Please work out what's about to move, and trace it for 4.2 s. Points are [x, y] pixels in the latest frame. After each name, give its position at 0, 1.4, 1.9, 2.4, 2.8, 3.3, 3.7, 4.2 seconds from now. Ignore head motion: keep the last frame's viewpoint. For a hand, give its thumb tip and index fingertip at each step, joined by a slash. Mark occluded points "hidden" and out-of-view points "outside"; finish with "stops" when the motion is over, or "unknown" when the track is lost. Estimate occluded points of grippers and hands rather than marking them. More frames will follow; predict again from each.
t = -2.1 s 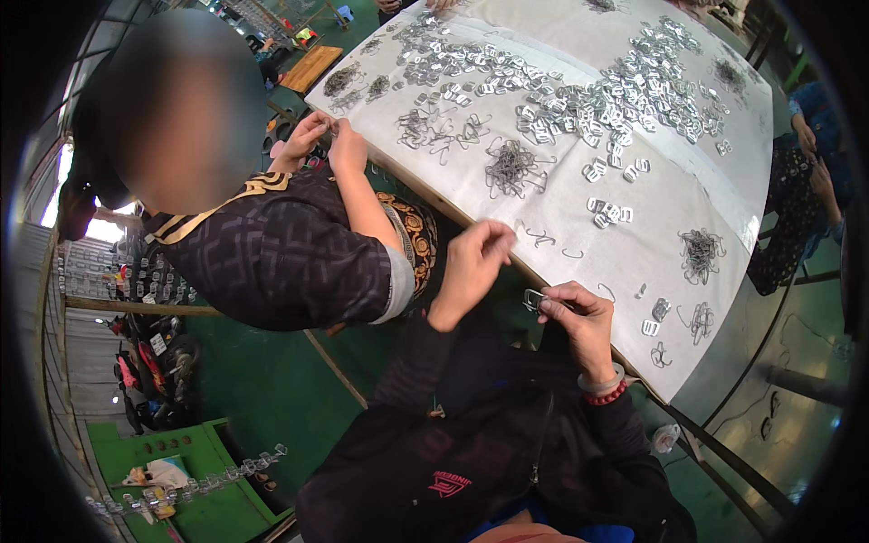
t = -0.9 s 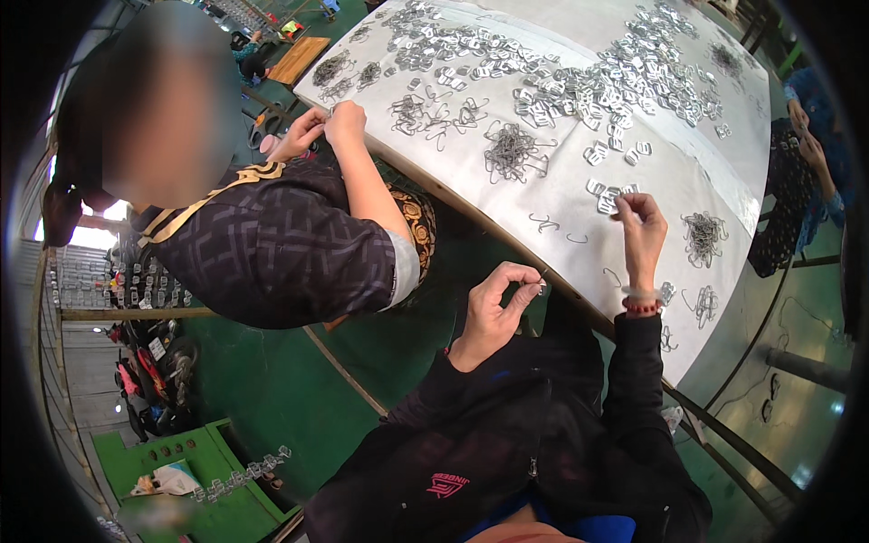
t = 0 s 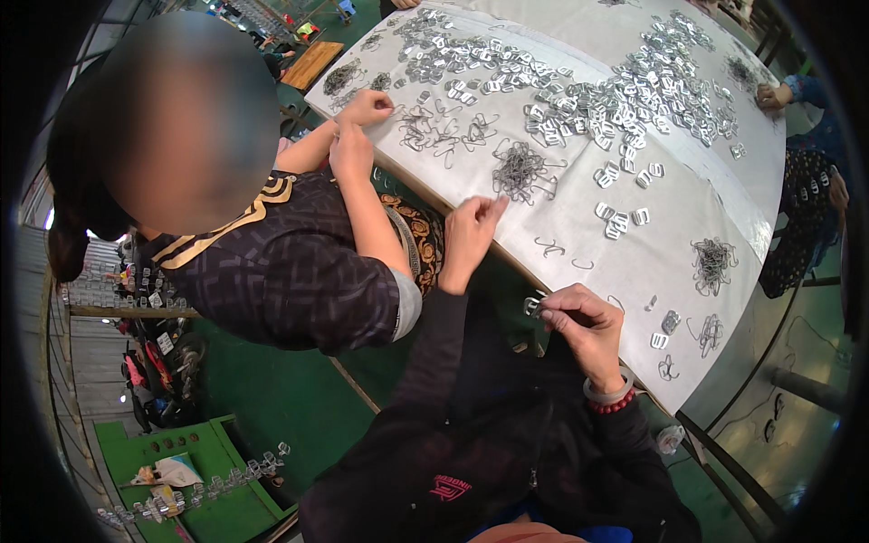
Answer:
chain of metal buckles and hooks: [534, 311] [532, 314] [523, 315] [526, 330] [521, 335] [532, 327] [551, 320] [535, 324]
silver metal buckle: [612, 231] [615, 233] [644, 228] [647, 237] [644, 232] [592, 274] [554, 305] [536, 314]
thin wire hook: hidden [527, 290] [516, 292] [515, 305] [516, 312] [534, 311] hidden hidden
left hand: [503, 199]/[491, 210] [531, 309]/[524, 307] [519, 310]/[512, 307] [517, 324]/[512, 321] [515, 330]/[509, 325] [526, 329]/[526, 323] [544, 324]/[539, 317] [540, 329]/[536, 308]
right hand: [546, 316]/[544, 305] [616, 242]/[619, 227] [644, 234]/[644, 223] [651, 230]/[652, 235] [653, 232]/[650, 220] [596, 264]/[595, 248] [559, 310]/[558, 289] [551, 315]/[553, 305]

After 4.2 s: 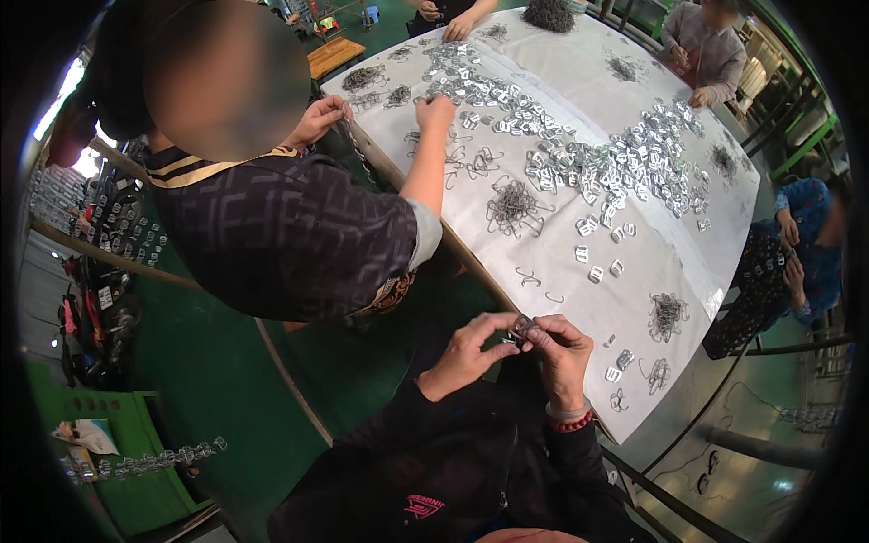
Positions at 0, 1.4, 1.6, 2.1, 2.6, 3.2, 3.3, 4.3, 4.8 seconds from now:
chain of metal buckles and hooks: [513, 339] [493, 375] [500, 353] [508, 340] [517, 331] [515, 329] [513, 330] [502, 321] [500, 336]
silver metal buckle: [520, 327] [493, 370] [502, 344] hidden hidden hidden hidden hidden hidden
silver metal buckle: [595, 274] [595, 274] [595, 274] [595, 274] [595, 274] [563, 268] [550, 277] [505, 316] [506, 325]
left hand: [517, 344]/[516, 325] [525, 221]/[525, 216] [524, 220]/[520, 217] [521, 303]/[517, 296] [518, 326]/[513, 319] [512, 329]/[510, 324] [512, 324]/[511, 320] [495, 225]/[495, 220] [496, 227]/[491, 223]
right hand: [529, 333]/[532, 324] [505, 375]/[503, 367] [506, 365]/[504, 357] [517, 334]/[518, 326] [523, 330]/[524, 321] [569, 271]/[571, 269] [558, 283]/[559, 276] [514, 329]/[512, 318] [517, 333]/[518, 322]

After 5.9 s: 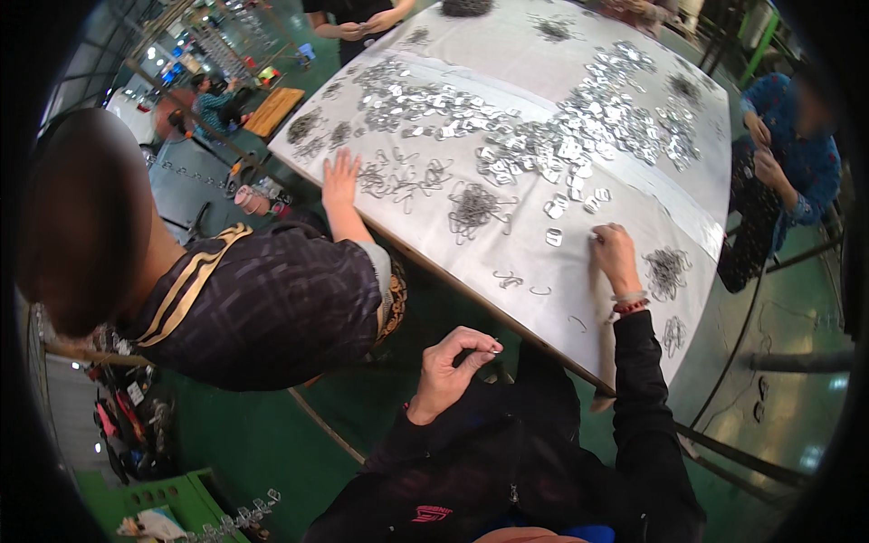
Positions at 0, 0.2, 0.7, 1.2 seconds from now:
silver metal buckle: [593, 236] [581, 249] [503, 333] [491, 338]
left hand: [493, 353]/[488, 349] [491, 347]/[486, 343] [500, 351]/[494, 344] [450, 262]/[448, 261]
right hand: [600, 233]/[596, 224] [590, 249]/[587, 242] [517, 338]/[517, 330] [506, 346]/[505, 338]

